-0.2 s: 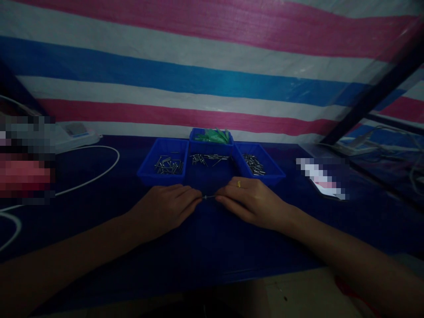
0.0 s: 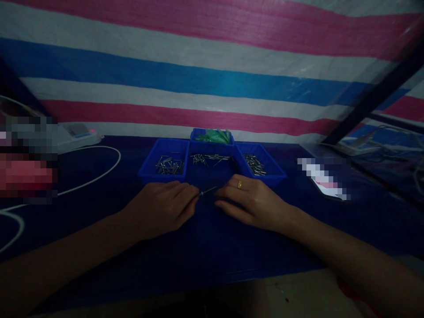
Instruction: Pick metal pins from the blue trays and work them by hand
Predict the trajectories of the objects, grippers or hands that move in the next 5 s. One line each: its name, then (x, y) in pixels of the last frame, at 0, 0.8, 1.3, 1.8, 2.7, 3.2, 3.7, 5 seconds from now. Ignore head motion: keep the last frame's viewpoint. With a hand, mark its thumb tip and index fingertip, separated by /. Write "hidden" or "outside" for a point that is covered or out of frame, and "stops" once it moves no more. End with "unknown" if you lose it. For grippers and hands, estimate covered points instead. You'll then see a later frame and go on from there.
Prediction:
thin metal pin: hidden hidden hidden hidden hidden hidden (208, 194) (203, 203)
left hand: (194, 198)/(194, 196) (188, 192)/(183, 189) (194, 216)/(192, 216) (193, 219)/(191, 221) (194, 219)/(191, 218) (194, 219)/(192, 219) (196, 206)/(191, 201) (191, 206)/(191, 205)

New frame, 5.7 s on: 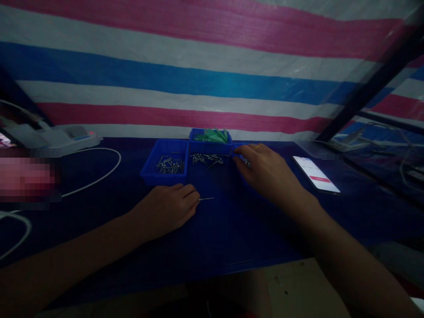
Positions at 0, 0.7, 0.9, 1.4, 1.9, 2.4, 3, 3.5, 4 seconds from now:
left hand: (196, 202)/(195, 200) (197, 199)/(194, 198) (200, 200)/(200, 197) (204, 201)/(210, 196) (201, 206)/(202, 204) (200, 200)/(198, 201) (201, 200)/(205, 196) (200, 202)/(201, 204) (207, 207)/(203, 209)
right hand: (238, 158)/(235, 154) (213, 203)/(216, 205) (212, 201)/(216, 205) (213, 201)/(217, 206) (213, 208)/(212, 204) (217, 196)/(217, 199) (215, 205)/(213, 204) (218, 201)/(213, 199) (217, 204)/(207, 201)

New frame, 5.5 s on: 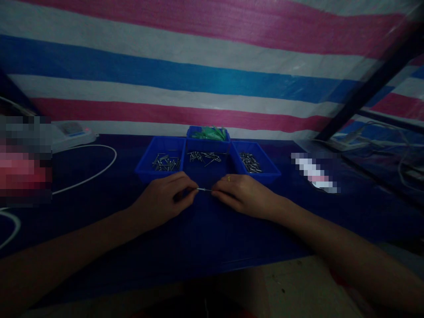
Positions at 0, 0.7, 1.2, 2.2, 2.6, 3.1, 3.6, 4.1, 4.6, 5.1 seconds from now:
left hand: (196, 193)/(198, 193) (194, 192)/(198, 189) (196, 194)/(197, 193) (196, 199)/(194, 197) (193, 193)/(193, 193) (195, 193)/(194, 191) (194, 193)/(194, 191) (194, 193)/(198, 169) (193, 197)/(195, 193) (188, 199)/(186, 203)
right hand: (214, 195)/(215, 198) (213, 198)/(217, 199) (215, 192)/(214, 193) (215, 194)/(216, 196) (217, 198)/(211, 189) (215, 206)/(209, 201) (216, 206)/(208, 202) (215, 184)/(208, 168) (212, 194)/(207, 173) (202, 182)/(204, 173)

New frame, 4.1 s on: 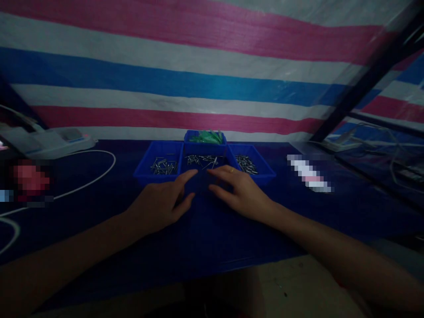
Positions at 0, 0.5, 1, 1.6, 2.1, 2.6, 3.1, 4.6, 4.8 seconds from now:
thin metal pin: (206, 167) (206, 167) (205, 166) (202, 180) (199, 196) stops
left hand: (191, 195)/(195, 172) (191, 200)/(193, 195) (186, 201)/(184, 205) (186, 201)/(184, 204) (191, 198)/(189, 201) (194, 193)/(193, 203) (194, 190)/(196, 202) (195, 191)/(198, 205) (194, 191)/(197, 206)
right hand: (212, 186)/(205, 171) (210, 196)/(205, 175) (199, 184)/(202, 175) (211, 191)/(205, 190) (211, 203)/(196, 196) (212, 197)/(197, 192) (210, 199)/(201, 198) stops

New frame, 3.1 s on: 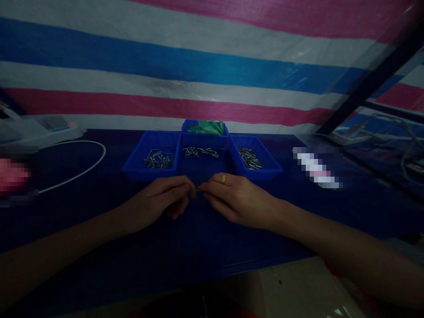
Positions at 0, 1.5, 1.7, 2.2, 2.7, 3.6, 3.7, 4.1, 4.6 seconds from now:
thin metal pin: (197, 191) (198, 194) (198, 194) (196, 194) (197, 194) (193, 199) (195, 199) (193, 201) (197, 194)
left hand: (191, 186)/(194, 199) (192, 187)/(195, 203) (191, 188)/(195, 204) (190, 188)/(191, 201) (191, 193)/(192, 199) (198, 203)/(198, 204) (198, 204)/(198, 203) (197, 202)/(195, 200) (194, 200)/(194, 195)
right hand: (209, 197)/(199, 195) (210, 201)/(202, 198) (210, 200)/(202, 198) (207, 202)/(199, 201) (206, 204)/(199, 200) (232, 262)/(223, 233) (212, 219)/(209, 208) (206, 206)/(206, 205) (211, 197)/(210, 196)

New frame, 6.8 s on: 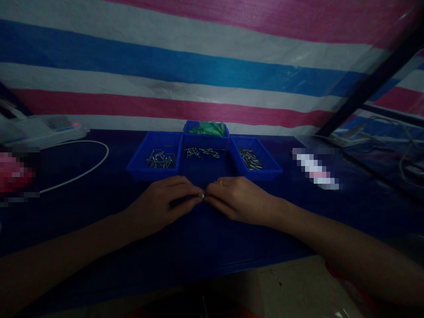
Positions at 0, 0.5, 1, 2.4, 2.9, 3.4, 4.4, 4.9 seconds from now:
left hand: (198, 199)/(203, 197) (195, 201)/(194, 199) (189, 198)/(191, 198) (191, 200)/(193, 207) (193, 201)/(195, 208) (189, 201)/(187, 211) (194, 195)/(187, 207) (193, 192)/(194, 194)
right hand: (208, 200)/(211, 202) (206, 201)/(208, 196) (211, 195)/(216, 196) (210, 201)/(216, 200) (213, 208)/(218, 208) (210, 205)/(217, 206) (211, 199)/(217, 200) (210, 191)/(207, 195)

